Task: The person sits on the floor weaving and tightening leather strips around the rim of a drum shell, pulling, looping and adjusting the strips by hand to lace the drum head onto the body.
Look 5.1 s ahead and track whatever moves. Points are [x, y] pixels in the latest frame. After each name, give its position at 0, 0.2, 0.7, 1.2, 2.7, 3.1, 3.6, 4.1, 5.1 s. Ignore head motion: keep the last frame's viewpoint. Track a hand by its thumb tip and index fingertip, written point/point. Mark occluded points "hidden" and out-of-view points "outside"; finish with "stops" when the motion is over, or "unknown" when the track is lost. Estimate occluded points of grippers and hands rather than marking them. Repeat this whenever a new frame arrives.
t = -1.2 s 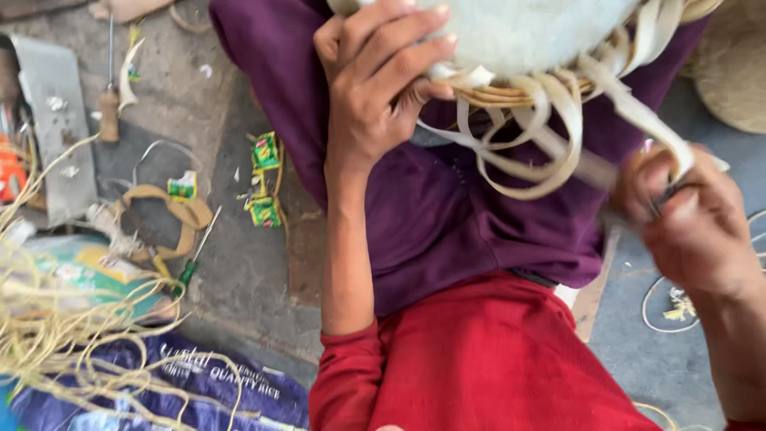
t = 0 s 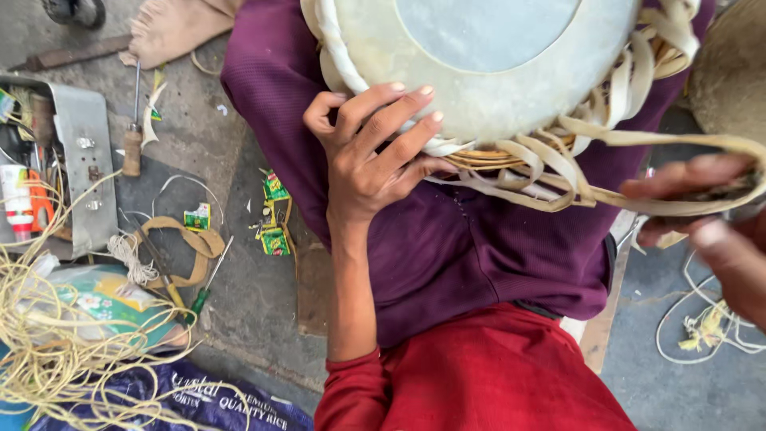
drum with pale hide head: [485, 48] [492, 50] [496, 59] [495, 63] [507, 74] [514, 57] [491, 48] [539, 81] [565, 126]
cream leather lacing strip: [718, 142] [705, 139] [701, 154] [670, 137] [493, 231] [535, 217] [432, 183] [525, 206] [569, 245]
small grey rag: [706, 195] [689, 203] [671, 244] [667, 191] [433, 211] hidden hidden hidden hidden
left hand: [455, 160]/[438, 121] [463, 161]/[449, 130] [483, 180]/[453, 145] [451, 148]/[457, 146] [486, 291]/[471, 267] [518, 278]/[502, 229] [328, 49]/[375, 82] [394, 105]/[431, 124] [499, 284]/[500, 247]
right hand: [718, 229]/[709, 188] [614, 255]/[635, 168] [631, 245]/[603, 235] [672, 206]/[617, 214] [445, 207]/[447, 188] [441, 208]/[433, 202] [395, 202]/[398, 225] [507, 220]/[514, 267] [557, 249]/[545, 288]

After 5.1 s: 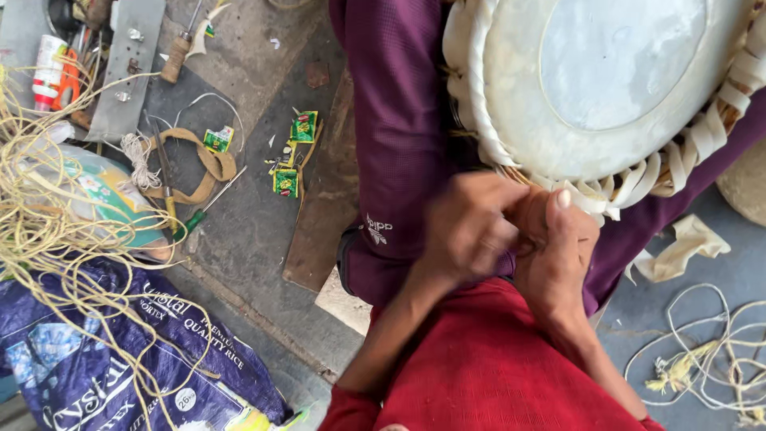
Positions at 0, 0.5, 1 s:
drum with pale hide head: [610, 72] [605, 102] [580, 98]
cream leather lacing strip: [580, 200] [562, 235] [558, 220]
left hand: [510, 212]/[518, 184] [518, 260]/[531, 216] [505, 261]/[503, 207]
right hand: [570, 198]/[546, 244] [542, 232]/[528, 273] [550, 219]/[536, 263]

